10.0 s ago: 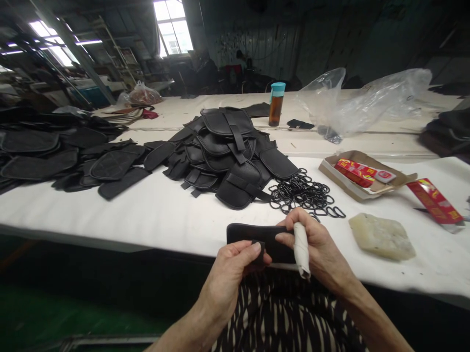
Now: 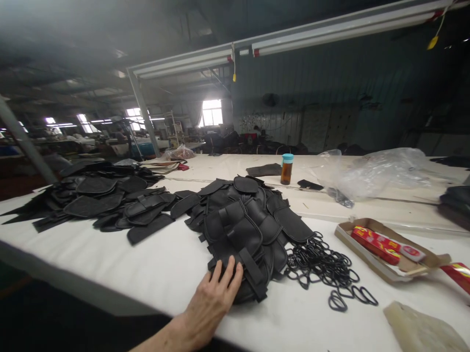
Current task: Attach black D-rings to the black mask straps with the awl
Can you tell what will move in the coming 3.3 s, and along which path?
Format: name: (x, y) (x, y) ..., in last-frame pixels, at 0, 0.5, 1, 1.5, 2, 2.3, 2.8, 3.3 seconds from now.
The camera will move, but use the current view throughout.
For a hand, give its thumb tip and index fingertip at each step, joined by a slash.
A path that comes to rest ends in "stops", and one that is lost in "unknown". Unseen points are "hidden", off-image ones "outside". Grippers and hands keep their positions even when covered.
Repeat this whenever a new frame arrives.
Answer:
white-handled awl: hidden hidden outside outside outside outside (349, 314) (355, 315)
black mask piece with strap: (241, 268) (239, 273) (243, 271) (273, 333) outside outside outside outside
black D-ring: (337, 302) (337, 302) (337, 302) (337, 302) (337, 302) (337, 302) (337, 298) (331, 290)
left hand: (221, 286)/(241, 268) (221, 277)/(234, 275) (244, 266)/(248, 270) (274, 274)/(263, 285) (329, 304)/(330, 316) (324, 301)/(326, 314) (324, 305)/(327, 318) (325, 311)/(330, 323)

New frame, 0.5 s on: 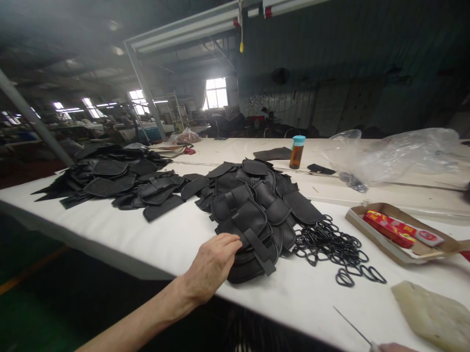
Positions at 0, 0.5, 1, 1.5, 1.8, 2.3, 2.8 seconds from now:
white-handled awl: hidden outside outside outside outside (354, 287) (362, 289)
black mask piece with strap: (248, 248) (252, 247) (283, 300) (336, 330) (340, 321) (333, 328) (325, 334)
black D-ring: (344, 279) (344, 279) (344, 279) (344, 279) (344, 279) (341, 274) (336, 267)
left hand: (231, 252)/(244, 250) (253, 243)/(256, 247) (285, 250)/(273, 260) (336, 278)/(335, 288) (332, 275)/(332, 286) (330, 279)/(333, 290) (331, 284)/(336, 294)

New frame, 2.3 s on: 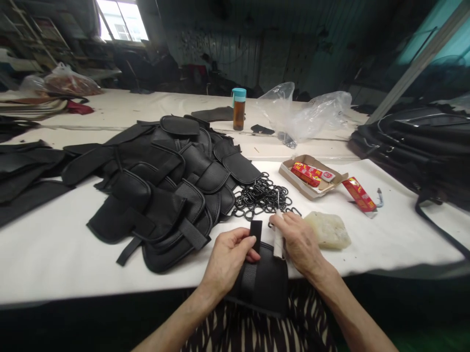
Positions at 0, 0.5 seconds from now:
black mask piece with strap: (258, 280) (252, 288)

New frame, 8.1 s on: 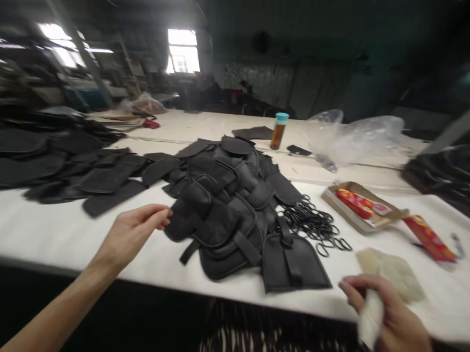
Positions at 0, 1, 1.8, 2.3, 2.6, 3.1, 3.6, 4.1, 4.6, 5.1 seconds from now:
white-handled awl: (370, 318) (293, 229) (341, 304) outside outside outside outside (330, 340) (329, 339) (357, 304)
black mask piece with strap: (294, 264) (290, 257) (296, 270) (317, 299) (311, 299) (306, 307) (302, 295) (297, 295) (297, 295) (301, 297)
black D-ring: (283, 225) hidden (303, 270) (316, 303) (313, 302) (309, 299) (305, 297) (303, 309) (301, 321) (300, 334)
left hand: (171, 213)/(173, 216) (295, 259)/(295, 252) (290, 264)/(299, 275) (308, 288)/(314, 302) (314, 310)/(310, 302) (300, 301)/(316, 316) (314, 301)/(319, 315) (316, 310)/(322, 329) (317, 310)/(318, 330) (307, 297)/(316, 314)
right hand: (350, 294)/(354, 288) (298, 234)/(293, 224) (317, 283)/(325, 279) outside (350, 349)/outside outside (326, 324)/(329, 322) (318, 317)/(324, 320) (315, 315)/(322, 320) (329, 282)/(340, 284)

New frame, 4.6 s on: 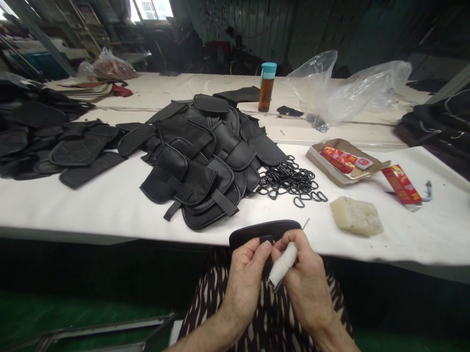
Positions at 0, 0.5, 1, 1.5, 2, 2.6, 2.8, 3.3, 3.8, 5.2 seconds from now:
white-handled awl: (283, 263) (308, 236) (304, 232) (303, 229) (302, 227) (301, 215) (308, 220) (465, 268) (460, 252) (376, 252)
black mask piece with strap: (264, 237) (266, 237) (266, 232) (266, 228) (266, 227) (265, 217) (269, 216) (282, 215) (287, 212) (288, 218)
black D-ring: (263, 254) (261, 263) (258, 258) (259, 255) (260, 253) (263, 243) (266, 240) (278, 236) (283, 232) (289, 236)
left hand: (274, 243)/(275, 257) (268, 236)/(274, 247) (265, 234)/(268, 243) (267, 231)/(270, 241) (265, 231)/(270, 241) (268, 219)/(273, 230) (271, 217)/(276, 229) (284, 214)/(286, 225) (293, 218)/(292, 221) (289, 221)/(297, 225)
right hand: (275, 248)/(280, 251) (288, 222)/(297, 223) (282, 217)/(295, 219) (281, 214)/(292, 214) (281, 213)/(292, 213) (283, 205)/(292, 204) (289, 207)/(300, 208) (426, 250)/(382, 226) (406, 219)/(405, 236) (341, 228)/(335, 240)

